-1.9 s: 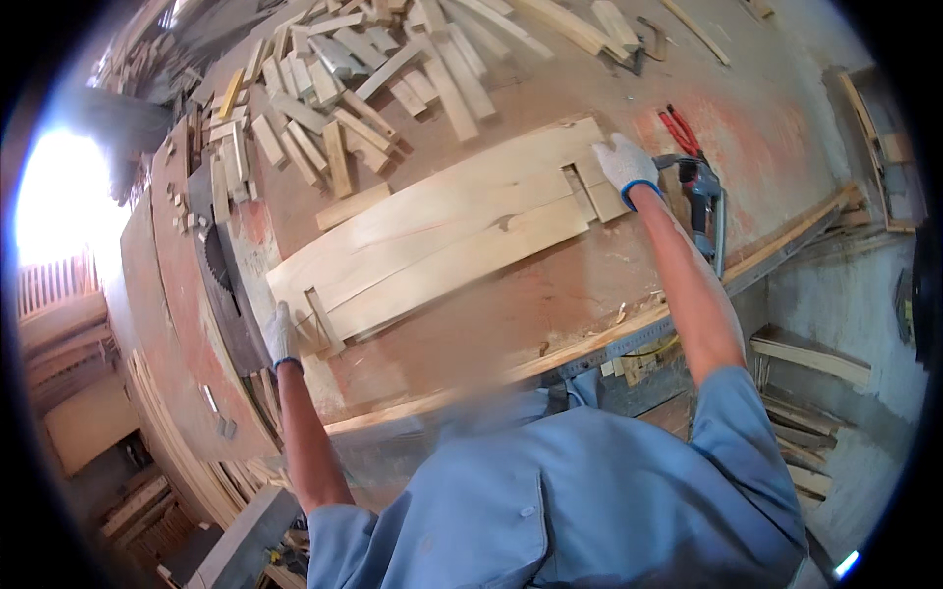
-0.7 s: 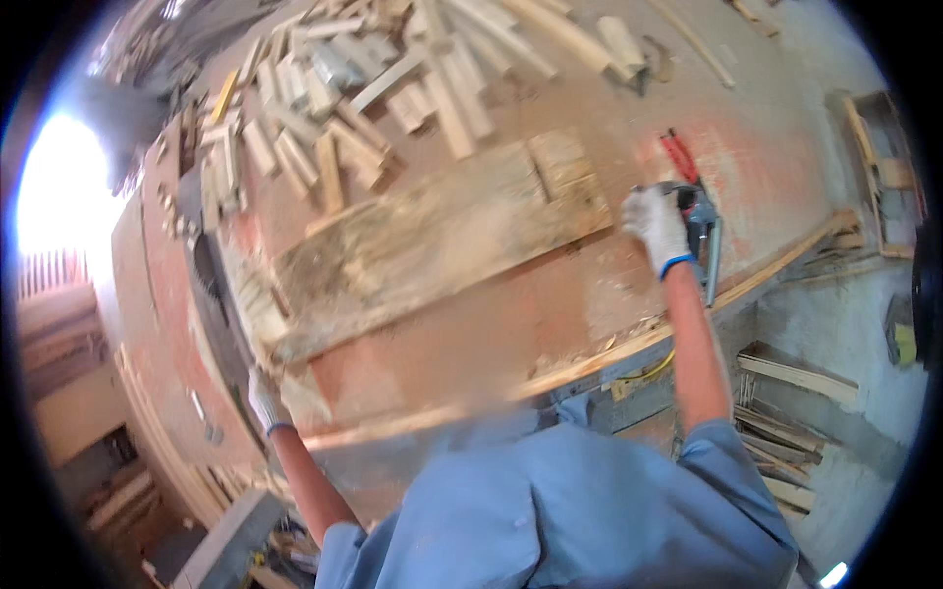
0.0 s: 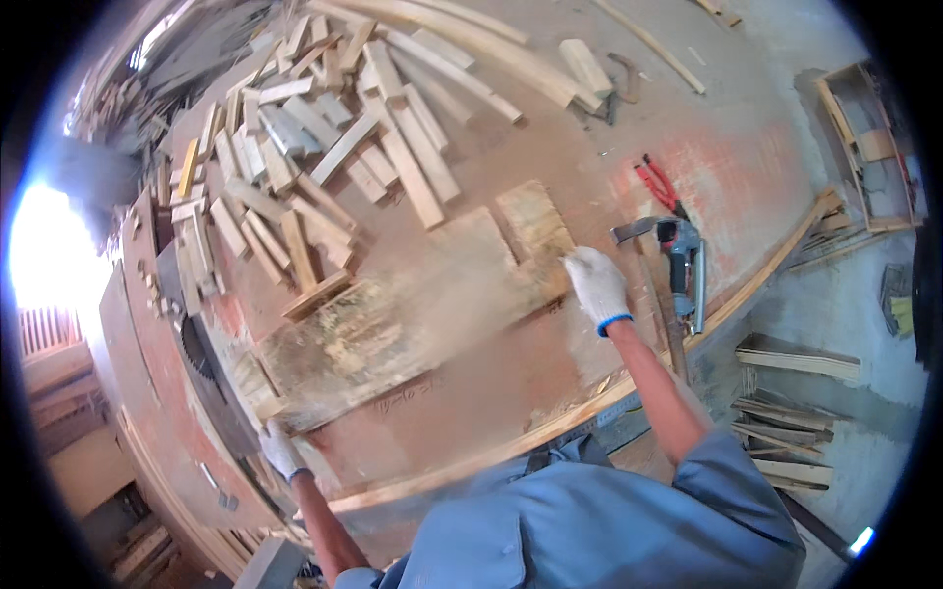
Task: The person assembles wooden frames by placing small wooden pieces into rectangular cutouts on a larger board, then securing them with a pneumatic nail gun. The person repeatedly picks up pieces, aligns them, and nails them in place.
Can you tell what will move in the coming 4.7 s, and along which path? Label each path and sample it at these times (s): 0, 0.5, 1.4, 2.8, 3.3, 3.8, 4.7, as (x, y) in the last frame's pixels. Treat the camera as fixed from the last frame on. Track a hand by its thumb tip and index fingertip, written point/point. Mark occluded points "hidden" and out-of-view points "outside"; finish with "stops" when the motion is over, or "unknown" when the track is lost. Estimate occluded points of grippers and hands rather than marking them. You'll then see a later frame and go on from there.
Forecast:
stained notched plywood panel: (420, 317) (419, 289) (395, 297) (395, 297) (384, 308) (381, 324) (422, 318)
long wooden strip: (471, 40) (464, 34) (488, 179) (436, 359) (427, 350) (419, 354) (429, 358)
left hand: (271, 421)/(272, 419) (424, 289)/(409, 265) (456, 294)/(434, 263) (345, 405)/(328, 385) (264, 401)/(262, 394) (258, 417)/(253, 409) (273, 433)/(261, 424)
right hand: (568, 264)/(576, 261) (583, 123)/(587, 104) (505, 359)/(507, 357) (591, 262)/(590, 253) (596, 236)/(591, 227) (624, 234)/(616, 226) (601, 268)/(593, 254)

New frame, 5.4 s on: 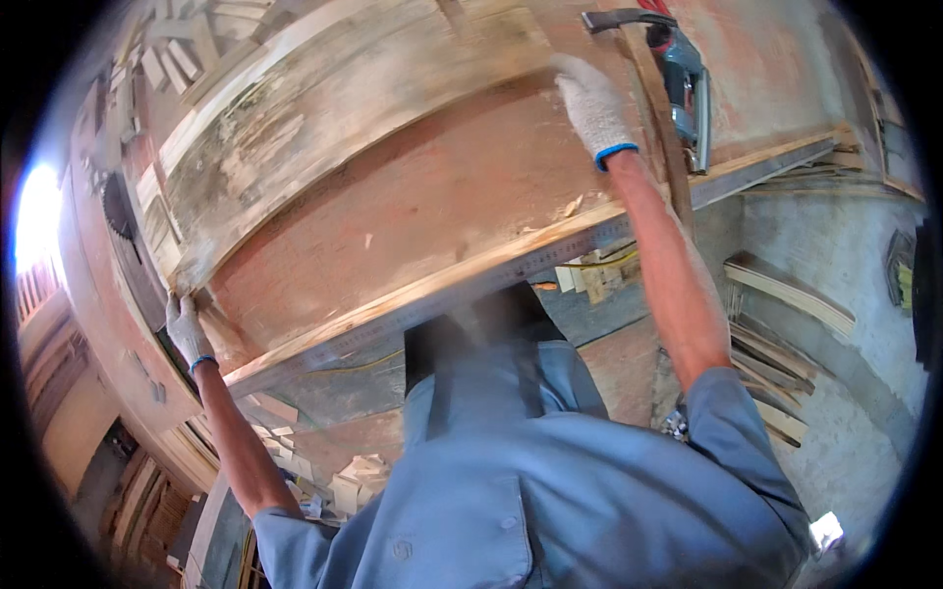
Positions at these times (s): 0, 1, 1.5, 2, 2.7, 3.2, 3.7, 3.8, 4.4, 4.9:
stained notched plywood panel: (324, 106) (285, 144) (331, 101) (373, 67) (340, 85) (331, 96) (316, 104) (315, 106) (283, 132) (269, 137)
gray and red pneumatic nail gun: (682, 81) (682, 81) (682, 81) (687, 66) (788, 87) (652, 70) (605, 67) (582, 69) (556, 83) (471, 101)
left hand: (184, 295)/(175, 287) (199, 287)/(185, 283) (399, 146)/(398, 94) (432, 117)/(458, 85) (437, 119)/(461, 86) (452, 115)/(453, 72) (455, 111)/(455, 67) (455, 108)/(451, 65) (312, 198)/(295, 154) (290, 217)/(276, 177)
right hand: (563, 79)/(559, 61) (591, 71)/(593, 54) (556, 83)/(560, 63) (660, 77)/(677, 73) (770, 113)/(766, 108) (656, 109)/(659, 99) (602, 104)/(613, 112) (583, 113)/(596, 121) (538, 115)/(548, 126) (457, 157)/(468, 157)

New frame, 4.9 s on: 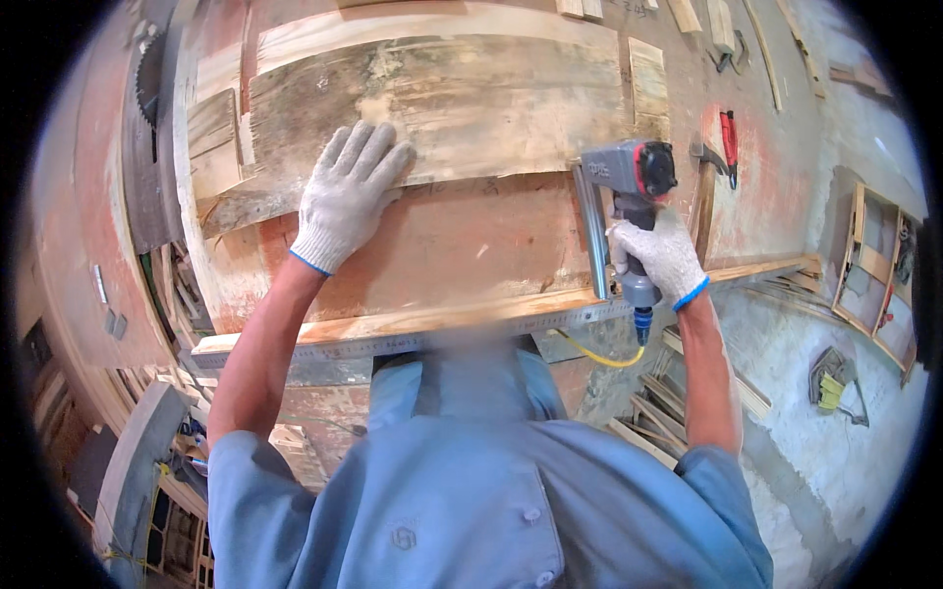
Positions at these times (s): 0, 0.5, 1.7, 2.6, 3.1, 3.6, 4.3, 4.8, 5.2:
stained notched plywood panel: (442, 110) (429, 113) (380, 119) (331, 116) (351, 119) (368, 122) (380, 129) (479, 134) (577, 124)
gray and red pneumatic nail gun: (629, 191) (556, 182) (489, 188) (315, 206) (338, 208) (359, 225) (309, 236) (643, 240) (727, 224)
left hand: (393, 193)/(406, 147) (398, 186)/(408, 145) (264, 219)/(257, 179) (284, 218)/(268, 182) (287, 227)/(266, 190) (294, 231)/(284, 192) (232, 234)/(226, 210) (244, 210)/(235, 184) (408, 93)/(403, 59)
right hand: (612, 232)/(612, 232) (544, 233)/(546, 230) (494, 232)/(505, 239) (335, 249)/(344, 237) (362, 255)/(373, 253) (379, 274)/(399, 259) (338, 278)/(363, 258) (644, 271)/(653, 254) (712, 244)/(724, 240)

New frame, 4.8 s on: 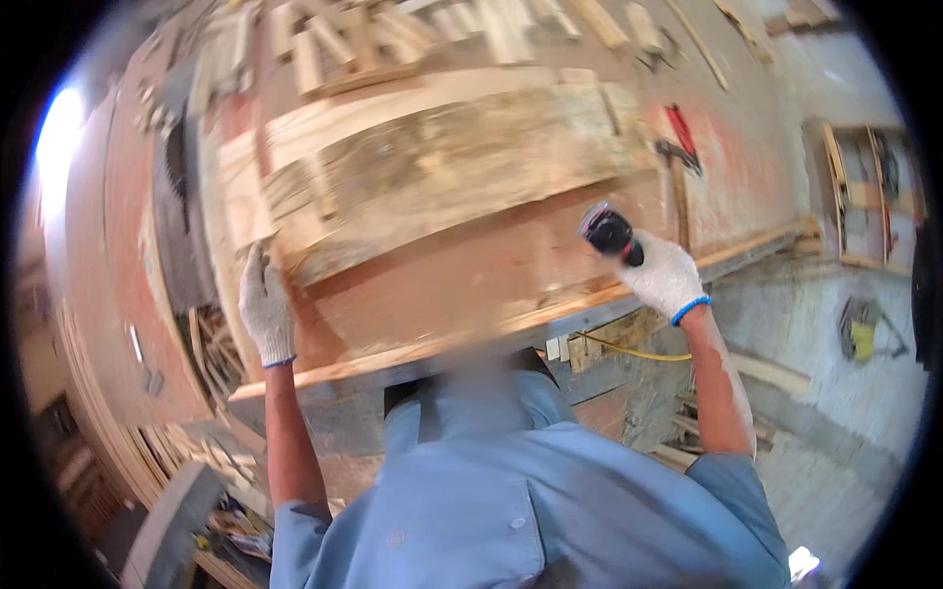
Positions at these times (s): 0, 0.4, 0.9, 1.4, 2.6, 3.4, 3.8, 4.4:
stained notched plywood panel: (449, 174) (533, 152) (541, 171) (518, 255) (482, 284) (436, 292) (459, 279) (470, 291)
long wooden strip: hidden hidden hidden (530, 238) (487, 260) (436, 281) (458, 267) (483, 259)
gray and red pneumatic nail gun: (610, 233) (700, 208) (702, 219) (705, 233) stops
short tan wooden block: (368, 78) (368, 78) (368, 78) (368, 78) (458, 93) (187, 269) hidden hidden
short brown wooden block: (362, 38) (362, 38) (362, 38) (362, 38) (362, 38) (362, 38) (362, 38) (363, 64)
left hand: (272, 266)/(262, 245) (394, 157)/(386, 130) (447, 118)/(421, 122) (418, 290)/(410, 277) (459, 101)/(473, 78) (163, 243)/(169, 218) (127, 318)/(120, 322) (384, 46)/(384, 33)
right hand: (623, 262)/(629, 247) (695, 232)/(707, 226) (683, 235)/(692, 233) (698, 151)/(662, 152) (660, 180)/(632, 192) (655, 166)/(634, 179) (650, 167)/(630, 182) (657, 187)/(634, 200)

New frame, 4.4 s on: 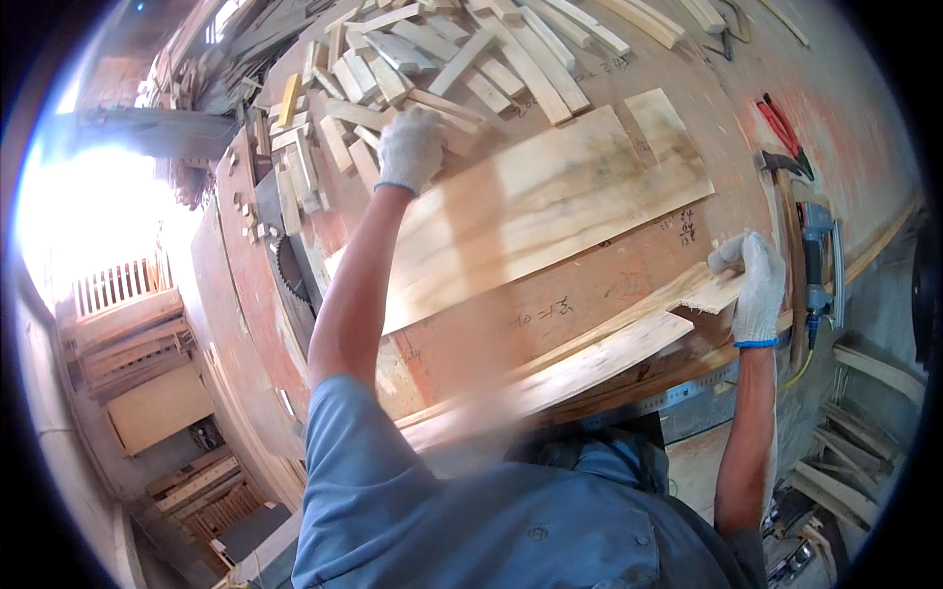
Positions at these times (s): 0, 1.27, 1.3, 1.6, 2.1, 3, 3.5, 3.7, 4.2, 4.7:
stained notched plywood panel: (567, 368) (614, 357) (617, 356) (637, 357) (644, 356) (717, 374) (698, 361) (683, 356) (671, 361) (659, 369)
gray and red pneumatic nail gun: (818, 258) (818, 258) (818, 258) (818, 258) (818, 258) hidden hidden hidden (825, 349) (757, 464)
short brown wooden block: (417, 165) (717, 261) (719, 262) (736, 259) (738, 263) (789, 334) (766, 322) (752, 322) (742, 324) (736, 332)
left hand: (434, 133)/(428, 118) (720, 267)/(719, 239) (721, 261)/(716, 235) (737, 258)/(725, 236) (746, 276)/(739, 254) (743, 310)/(728, 276) (729, 297)/(713, 270) (721, 294)/(705, 274) (719, 293)/(709, 288) (724, 305)/(714, 307)
right hand: (749, 236)/(726, 255) (692, 251)/(701, 233) (694, 251)/(702, 232) (708, 253)/(706, 232) (699, 251)/(698, 233) (820, 262)/(827, 257) (808, 260)/(821, 260) (813, 253)/(821, 256) (827, 273)/(834, 262) (739, 498)/(758, 466)

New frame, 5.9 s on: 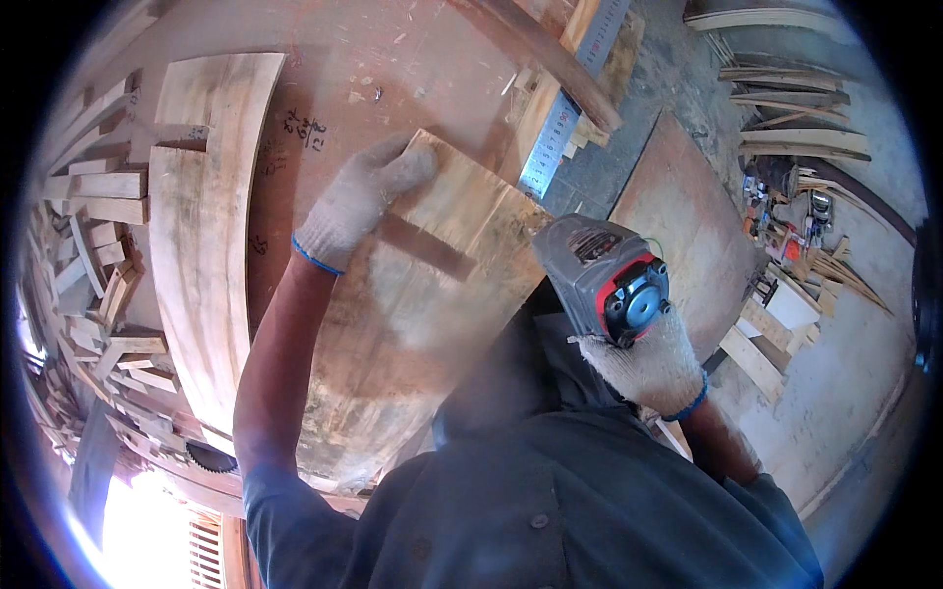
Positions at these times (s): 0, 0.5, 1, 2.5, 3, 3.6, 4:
stained notched plywood panel: (405, 324) (434, 335) (428, 347) (435, 350) (427, 356) (432, 355) (438, 350)
gray and red pneumatic nail gun: (604, 283) (639, 307) (620, 282) (618, 245) (608, 242) (621, 263) (613, 262)
left hand: (430, 154)/(433, 148) (494, 164)/(475, 163) (502, 163)/(478, 166) (498, 162)/(491, 172) (461, 142)/(468, 155) (454, 139)/(463, 151) (467, 152)/(471, 151)
right hand: (578, 346)/(595, 329) (612, 360)/(623, 339) (600, 337)/(612, 322) (599, 314)/(610, 296) (585, 303)/(600, 281) (602, 323)/(613, 301) (597, 324)/(607, 300)

